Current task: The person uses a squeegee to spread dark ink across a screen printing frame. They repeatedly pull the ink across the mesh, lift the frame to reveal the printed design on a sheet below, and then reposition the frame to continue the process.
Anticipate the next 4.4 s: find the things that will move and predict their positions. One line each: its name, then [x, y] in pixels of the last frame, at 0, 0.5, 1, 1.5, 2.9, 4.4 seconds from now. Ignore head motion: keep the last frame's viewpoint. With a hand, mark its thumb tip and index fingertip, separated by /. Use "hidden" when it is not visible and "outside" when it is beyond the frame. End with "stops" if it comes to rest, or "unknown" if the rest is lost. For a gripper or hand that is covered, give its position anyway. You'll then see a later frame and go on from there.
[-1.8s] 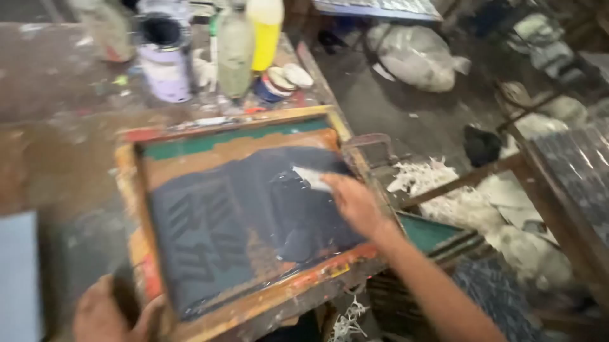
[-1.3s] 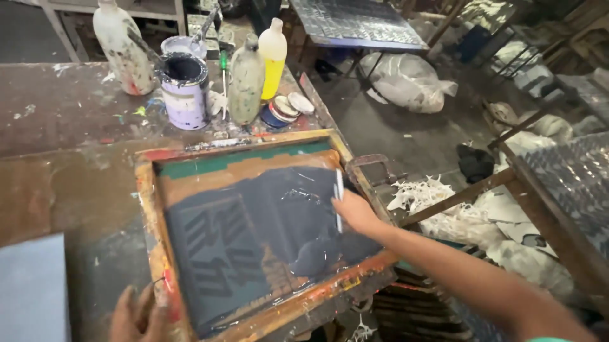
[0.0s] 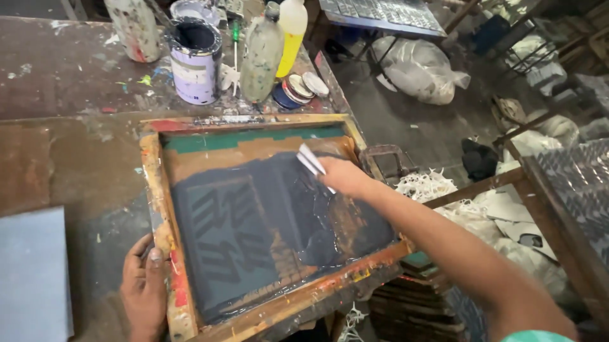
white squeegee: [316, 167] [318, 167] [316, 177] [320, 181] [344, 215] [348, 227]
right hand: [318, 176]/[314, 165] [317, 172]/[325, 175] [311, 181]/[316, 176] [316, 185]/[320, 180] [373, 226]/[350, 212] [338, 234]/[343, 228]

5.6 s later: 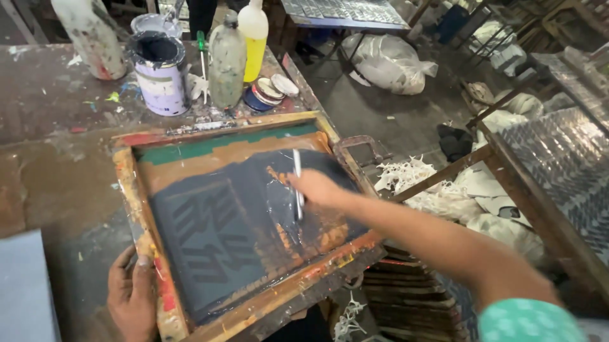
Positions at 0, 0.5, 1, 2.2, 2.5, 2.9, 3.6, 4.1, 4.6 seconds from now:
wooden screen printing frame: [247, 226] [250, 218] [261, 223] [262, 221] [261, 224] [261, 228] [261, 227] [257, 228] [257, 219]
white squeegee: [298, 183] [322, 192] [322, 235] [315, 200] [308, 180] [329, 179] [315, 173] [306, 179] [280, 157]
left hand: [143, 262]/[137, 248] [140, 262]/[133, 249] [141, 262]/[139, 247] [142, 261]/[139, 247] [145, 262]/[141, 247] [153, 263]/[146, 249] [156, 261]/[146, 249] [152, 262]/[143, 250] [143, 262]/[135, 247]
right hand: [293, 189]/[296, 186] [338, 208]/[325, 187] [339, 231]/[330, 224] [332, 198]/[311, 198] [335, 189]/[316, 176] [325, 166]/[326, 187] [311, 178]/[315, 181] [304, 186]/[308, 180] [291, 170]/[289, 167]

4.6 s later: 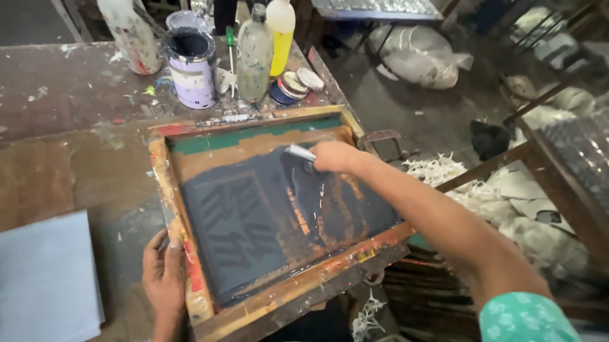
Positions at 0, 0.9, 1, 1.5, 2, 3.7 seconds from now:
wooden screen printing frame: [278, 211] [270, 213] [267, 214] [273, 217] [277, 214] [253, 187]
white squeegee: [302, 153] [331, 194] [331, 199] [333, 167] [320, 163] [295, 212]
left hand: [174, 246]/[167, 232] [168, 244]/[165, 232] [170, 245]/[165, 233] [179, 245]/[172, 233] [178, 244]/[172, 232] [188, 200]/[190, 192]
right hand: [312, 166]/[310, 163] [354, 204]/[336, 187] [353, 213]/[344, 199] [331, 169]/[332, 174] [342, 175]/[326, 163] [315, 210]/[287, 201]

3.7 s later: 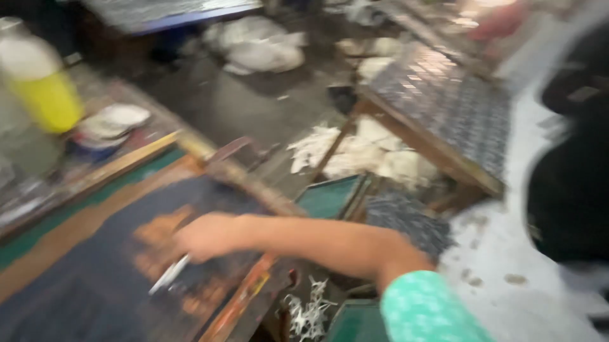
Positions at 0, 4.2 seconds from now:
wooden screen printing frame: [133, 256] [272, 155]
left hand: [41, 325]/[42, 313] outside
right hand: [196, 257]/[155, 268] [332, 273]/[330, 245]

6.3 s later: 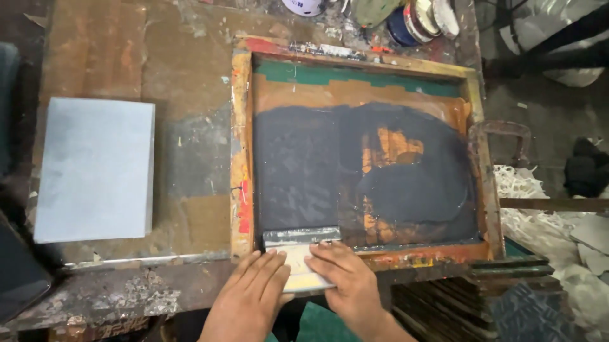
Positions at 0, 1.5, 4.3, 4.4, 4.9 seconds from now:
wooden screen printing frame: [364, 160] [365, 168] [478, 163] [435, 177] [361, 175]
white squeegee: [302, 259] [304, 264] [576, 206] [545, 210] [415, 202]
left hand: [286, 293]/[284, 263] [246, 247]/[222, 218] [343, 281]/[335, 230] [334, 253]/[326, 204] [241, 206]/[227, 186]
right hand: [328, 278]/[311, 254] [335, 284]/[316, 262] [467, 328]/[476, 312] [460, 293]/[470, 276] [430, 228]/[426, 205]

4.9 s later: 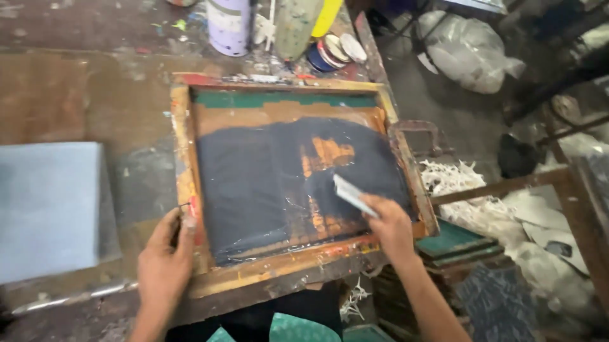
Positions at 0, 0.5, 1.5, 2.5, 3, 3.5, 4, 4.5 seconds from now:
wooden screen printing frame: [303, 181] [306, 181] [304, 163] hidden hidden [402, 141] [321, 150] [308, 175]
white squeegee: [354, 197] [240, 176] [286, 252] hidden hidden [493, 178] [342, 211] [268, 230]
clear plastic sheet: hidden hidden hidden [77, 34] [91, 28] stops
clear plastic sheet: [108, 207] [108, 207] [108, 207] [108, 207] [123, 198] [246, 161] hidden hidden
left hand: [189, 224]/[175, 210] [226, 189]/[215, 167] [209, 254]/[181, 225] [85, 125]/[44, 105] [148, 267]/[158, 228] [302, 236]/[283, 190] [213, 230]/[215, 190] [202, 214]/[186, 198]
right hand: [371, 217]/[364, 197] [268, 190]/[250, 176] [308, 259]/[299, 243] unknown

